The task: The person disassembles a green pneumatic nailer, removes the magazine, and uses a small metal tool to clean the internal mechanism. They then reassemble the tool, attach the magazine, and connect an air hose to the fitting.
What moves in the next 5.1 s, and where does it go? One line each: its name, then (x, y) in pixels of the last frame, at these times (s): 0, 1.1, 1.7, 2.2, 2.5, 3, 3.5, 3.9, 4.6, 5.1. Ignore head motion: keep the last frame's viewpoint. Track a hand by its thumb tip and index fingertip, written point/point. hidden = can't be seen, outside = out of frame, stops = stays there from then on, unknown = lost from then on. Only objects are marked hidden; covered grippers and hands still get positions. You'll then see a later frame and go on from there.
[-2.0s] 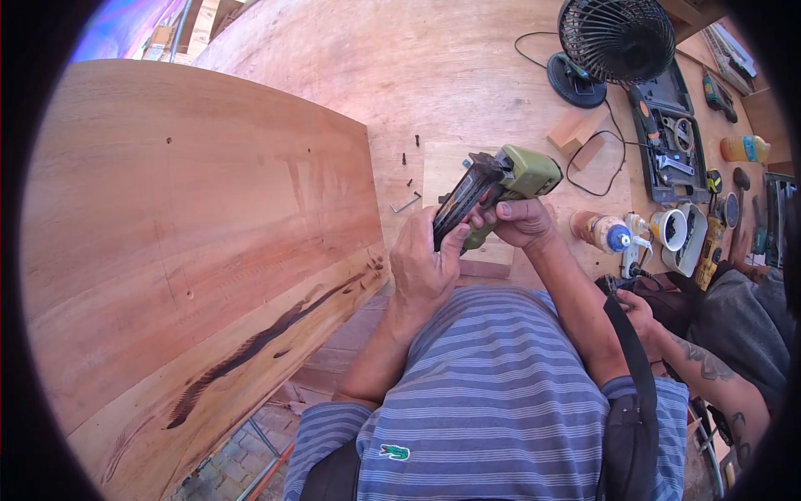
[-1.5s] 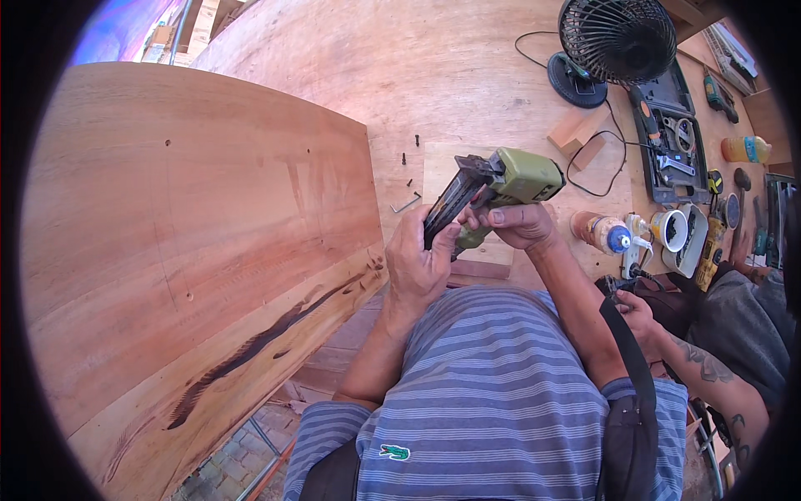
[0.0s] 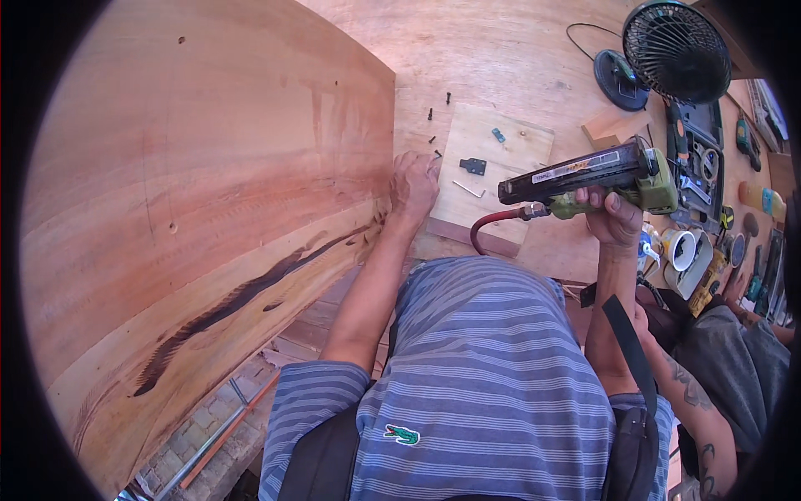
green pneumatic nailer: (607, 179) (606, 168) (589, 175) (580, 196) (578, 199) (577, 206) (571, 210) (569, 210) (568, 207) (585, 202)
long silver nail: hidden (421, 176) (505, 162) (560, 193) (552, 197) (550, 203) (544, 211) (538, 209) (540, 205) (436, 170)
left hand: (432, 168)/(429, 158) (419, 181)/(411, 181) (475, 158)/(481, 144) (515, 187)/(524, 180) (510, 188)/(518, 182) (507, 198)/(518, 190) (500, 200)/(506, 196) (496, 198)/(504, 194) (497, 194)/(505, 189) (427, 175)/(426, 174)
right hand: (611, 199)/(597, 173) (583, 187)/(581, 159) (555, 196)/(562, 171) (539, 218)/(548, 183) (538, 217)/(548, 184) (539, 226)/(546, 182) (541, 227)/(541, 180) (538, 229)/(539, 182) (537, 227)/(540, 182) (545, 223)/(562, 180)

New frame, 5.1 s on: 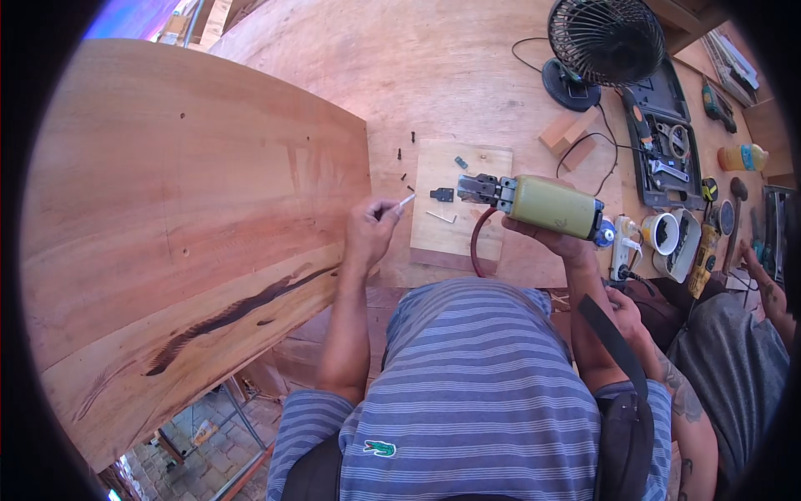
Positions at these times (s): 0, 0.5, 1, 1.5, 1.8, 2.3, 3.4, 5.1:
green pneumatic nailer: (533, 204) (533, 195) (545, 167) (550, 163) (554, 162) (543, 153) (534, 158) (533, 163)
long silver nail: (403, 203) (395, 222) (395, 220) (394, 219) (395, 219) hidden (397, 221) (397, 221)
left hand: (399, 209)/(399, 208) (395, 224)/(393, 223) (397, 226)/(393, 224) (396, 226)/(391, 223) (396, 227)/(391, 223) (459, 228)/(466, 207) (569, 238)/(582, 192) (568, 257)/(580, 198)
right hand: (500, 231)/(507, 189) (503, 224)/(512, 205) (528, 186)/(525, 158) (535, 179)/(535, 155) (536, 178)/(537, 154) (522, 168)/(528, 139) (531, 167)/(527, 148) (517, 175)/(517, 153)

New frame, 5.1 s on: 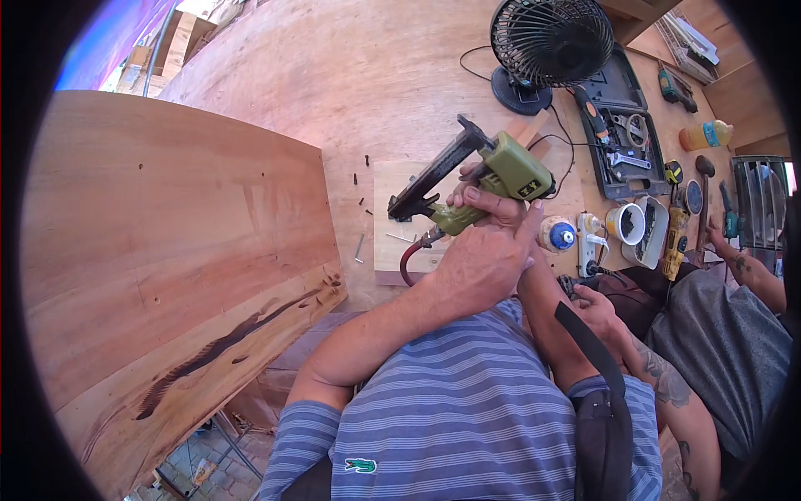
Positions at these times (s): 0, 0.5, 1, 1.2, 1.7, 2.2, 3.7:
green pneumatic nailer: (482, 175) (478, 181) (479, 184) (479, 185) (479, 185) (523, 157) (444, 221)
long silver nail: (359, 248) (359, 248) (359, 248) (359, 248) (359, 248) hidden (386, 228)
left hand: (528, 263)/(533, 203) (531, 263)/(534, 202) (530, 264)/(532, 206) (530, 264)/(531, 208) (531, 265)/(531, 211) (399, 249)/(394, 226) (380, 239)/(384, 233)
right hand: (466, 190)/(464, 167) (471, 196)/(469, 174) (475, 199)/(471, 178) (475, 200)/(469, 178) (478, 196)/(471, 172) (514, 165)/(516, 136) (444, 247)/(459, 233)

